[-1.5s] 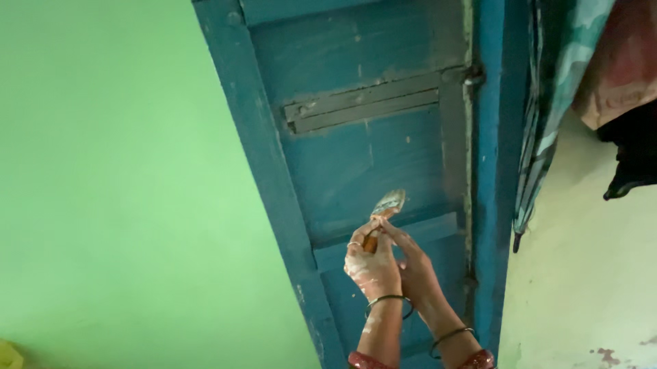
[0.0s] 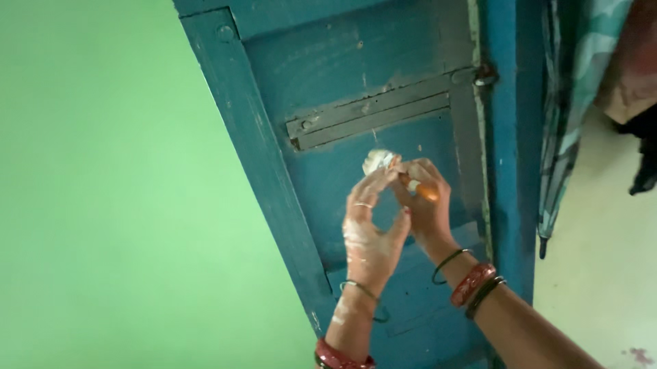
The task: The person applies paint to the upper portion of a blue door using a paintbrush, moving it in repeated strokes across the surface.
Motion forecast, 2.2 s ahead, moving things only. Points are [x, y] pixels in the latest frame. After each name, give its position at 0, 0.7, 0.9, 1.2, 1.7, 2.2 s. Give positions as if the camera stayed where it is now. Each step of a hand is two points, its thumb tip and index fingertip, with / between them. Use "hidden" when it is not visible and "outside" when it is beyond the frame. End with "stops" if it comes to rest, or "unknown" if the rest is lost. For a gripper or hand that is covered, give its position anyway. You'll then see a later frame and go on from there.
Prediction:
orange-handled paintbrush: [398, 174] [359, 175] [346, 176] [329, 166] [311, 161] [305, 160]
left hand: [401, 206]/[388, 176] [226, 171]/[211, 157] [191, 161]/[193, 150] [217, 173]/[232, 163] [221, 167]/[227, 159] [231, 168]/[229, 161]
right hand: [389, 176]/[397, 170] [352, 175]/[350, 166] [342, 178]/[341, 170] [324, 168]/[325, 162] [307, 164]/[308, 157] [298, 162]/[301, 156]

